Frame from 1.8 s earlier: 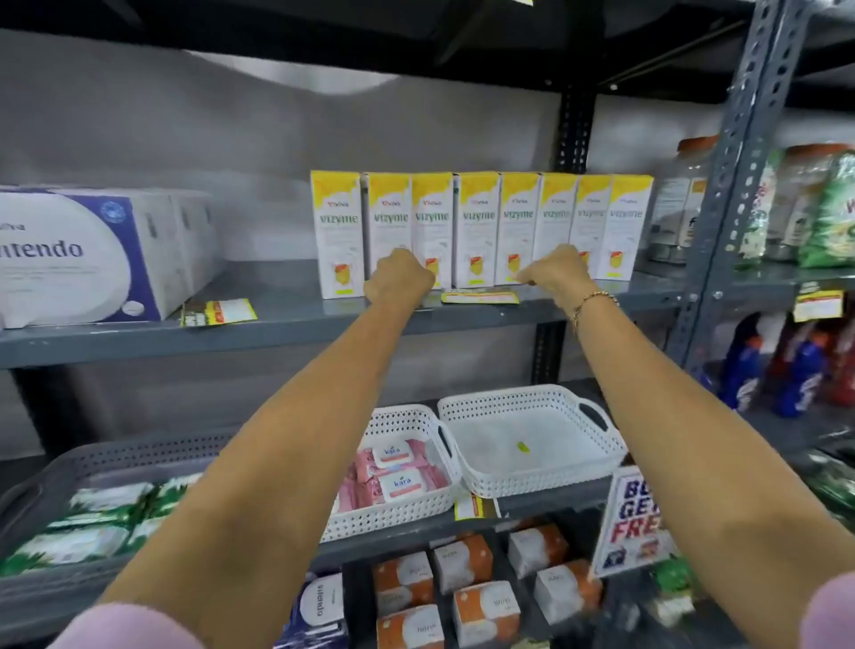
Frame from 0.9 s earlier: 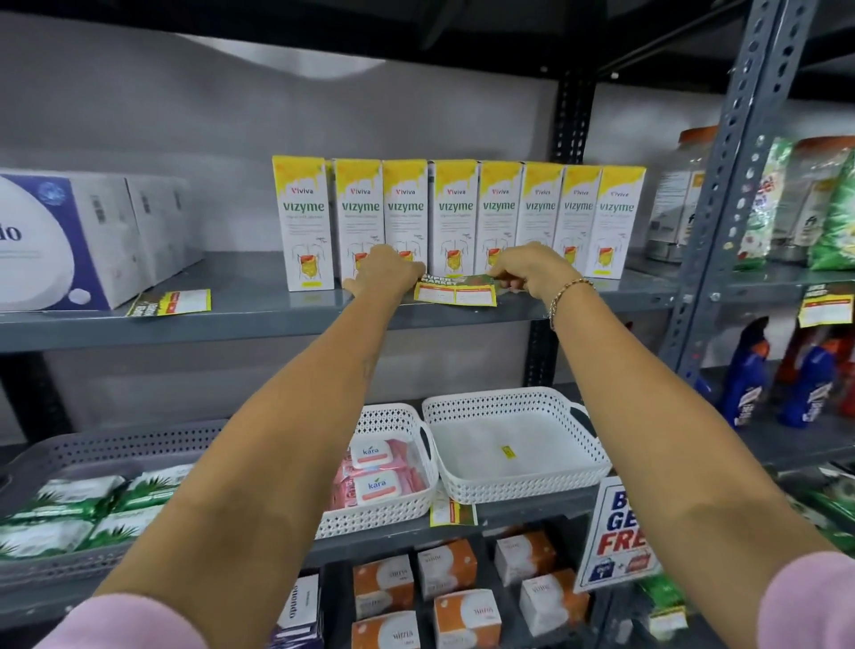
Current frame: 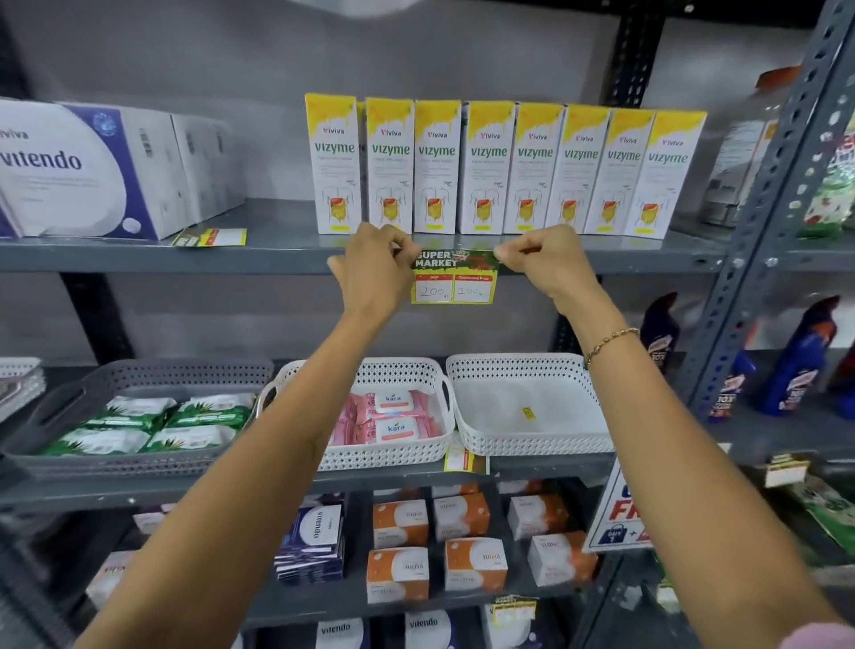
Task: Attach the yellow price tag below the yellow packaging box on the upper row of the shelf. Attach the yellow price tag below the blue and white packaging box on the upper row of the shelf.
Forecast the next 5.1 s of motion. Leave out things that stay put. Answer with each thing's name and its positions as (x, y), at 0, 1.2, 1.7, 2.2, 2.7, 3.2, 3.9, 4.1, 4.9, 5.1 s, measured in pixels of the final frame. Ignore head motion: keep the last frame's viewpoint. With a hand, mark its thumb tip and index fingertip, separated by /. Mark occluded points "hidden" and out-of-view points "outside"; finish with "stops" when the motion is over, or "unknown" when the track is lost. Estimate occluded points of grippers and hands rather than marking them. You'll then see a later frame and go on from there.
yellow price tag: (454, 277) (462, 279) (461, 281) (460, 280) (461, 279) (462, 280) (462, 280) (461, 280) (487, 282) (487, 282)
left hand: (394, 254)/(411, 260) (415, 253)/(417, 260) (418, 253)/(414, 261) (415, 251)/(413, 259) (419, 254)/(412, 251) (457, 247)/(423, 220) (457, 255)/(429, 228) (422, 256)/(420, 237) (126, 201)/(140, 240) (148, 215)/(158, 263)
right hand: (495, 250)/(495, 254) (502, 257)/(503, 269) (502, 258)/(503, 274) (501, 256)/(501, 270) (500, 250)/(519, 244) (465, 252)/(507, 246) (469, 249)/(506, 250) (494, 250)/(506, 249) (255, 214)/(256, 221) (246, 210)/(243, 217)

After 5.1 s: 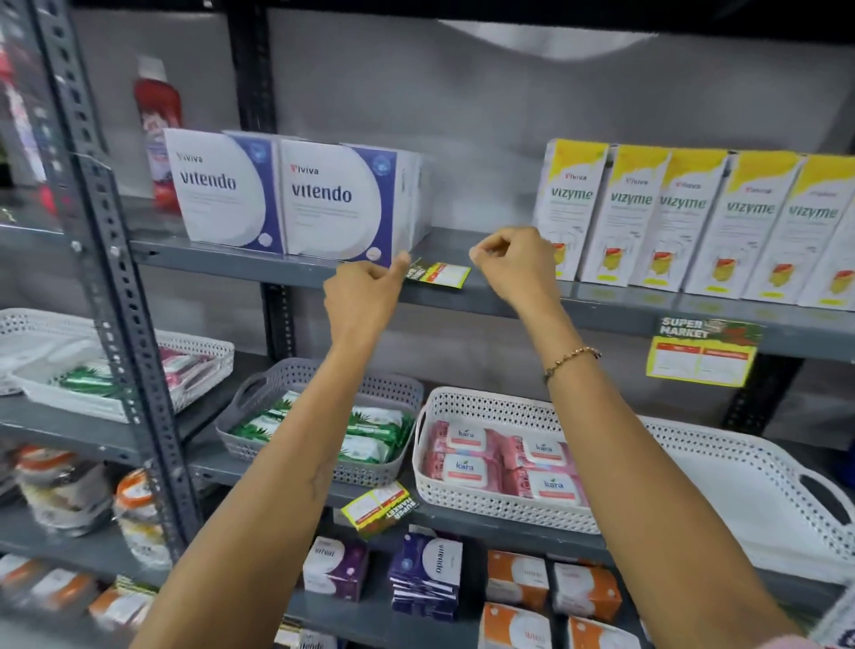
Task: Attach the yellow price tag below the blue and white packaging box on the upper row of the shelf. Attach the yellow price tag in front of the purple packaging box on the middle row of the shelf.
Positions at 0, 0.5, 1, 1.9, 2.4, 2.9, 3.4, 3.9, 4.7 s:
yellow price tag: (438, 274) (441, 275) (324, 307) (302, 297) (306, 291) (304, 291) (305, 290) (305, 289) (301, 312)
left hand: (402, 250)/(391, 291) (396, 263)/(393, 273) (290, 276)/(285, 276) (265, 264)/(260, 265) (270, 258)/(265, 261) (294, 263)/(269, 243) (270, 262)/(262, 249) (263, 263)/(264, 253) (339, 481)/(334, 497)
right hand: (480, 250)/(474, 256) (459, 237)/(466, 239) (355, 285)/(357, 309) (330, 270)/(336, 288) (334, 267)/(342, 282) (295, 262)/(347, 254) (330, 265)/(355, 257) (330, 262)/(352, 257) (373, 526)/(377, 543)

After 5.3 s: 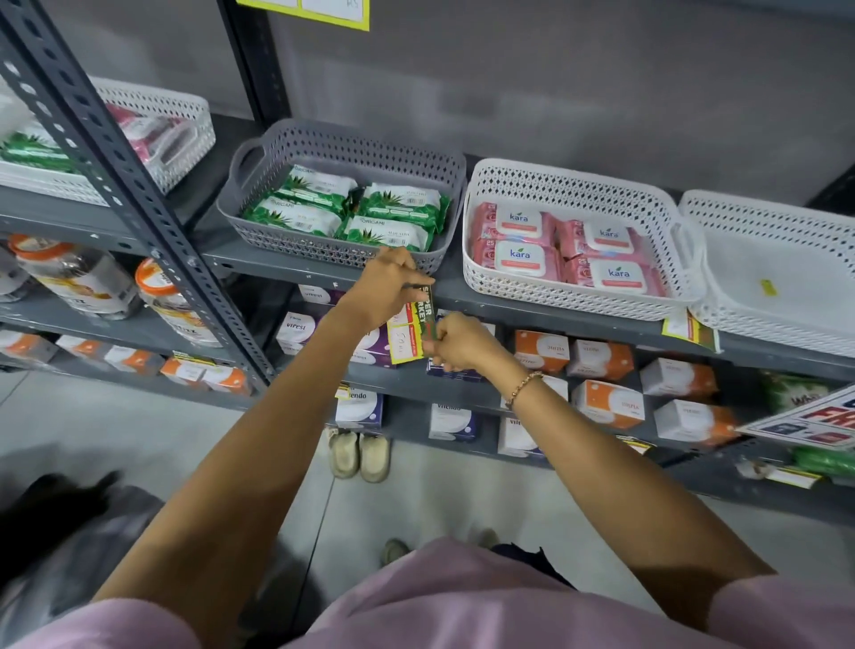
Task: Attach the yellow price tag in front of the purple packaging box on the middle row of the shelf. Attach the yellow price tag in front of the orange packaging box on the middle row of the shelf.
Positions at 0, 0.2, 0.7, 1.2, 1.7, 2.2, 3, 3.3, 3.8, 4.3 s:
yellow price tag: (412, 331) (410, 328) (371, 310) (353, 300) (354, 298) (344, 296) (343, 292) (340, 292) (362, 297) (362, 297)
left hand: (420, 295)/(422, 278) (407, 295)/(397, 288) (345, 290)/(340, 299) (328, 281)/(327, 287) (320, 291)/(325, 288) (306, 288)/(317, 283) (347, 288)/(313, 276) (346, 283)/(311, 274) (359, 276)/(346, 285) (608, 306)/(597, 313)
right hand: (424, 345)/(434, 355) (437, 333)/(450, 343) (403, 299)/(402, 302) (388, 293)/(391, 301) (387, 287)/(393, 301) (375, 287)/(382, 299) (364, 286)/(388, 286) (348, 288)/(381, 299) (408, 295)/(427, 310) (672, 325)/(677, 337)

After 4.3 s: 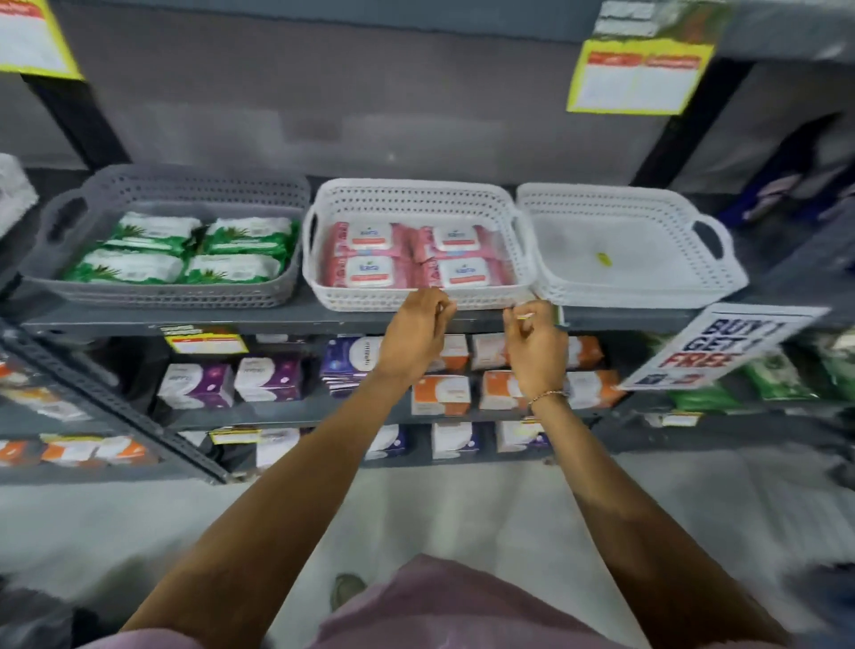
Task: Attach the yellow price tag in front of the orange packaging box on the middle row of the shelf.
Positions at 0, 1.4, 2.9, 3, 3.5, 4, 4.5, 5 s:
yellow price tag: (548, 316) (531, 339) (433, 342) stops
left hand: (446, 304)/(441, 312) (494, 320)/(488, 313) (411, 330)/(407, 333) (411, 329)/(406, 333) (401, 325)/(399, 332) (401, 322)/(397, 329) (426, 321)/(396, 324) (403, 323)/(394, 325)
right hand: (509, 312)/(517, 321) (564, 348)/(561, 362) (461, 331)/(466, 336) (462, 332)/(467, 337) (464, 330)/(467, 335) (462, 325)/(464, 331) (432, 322)/(467, 321) (466, 322)/(480, 324)

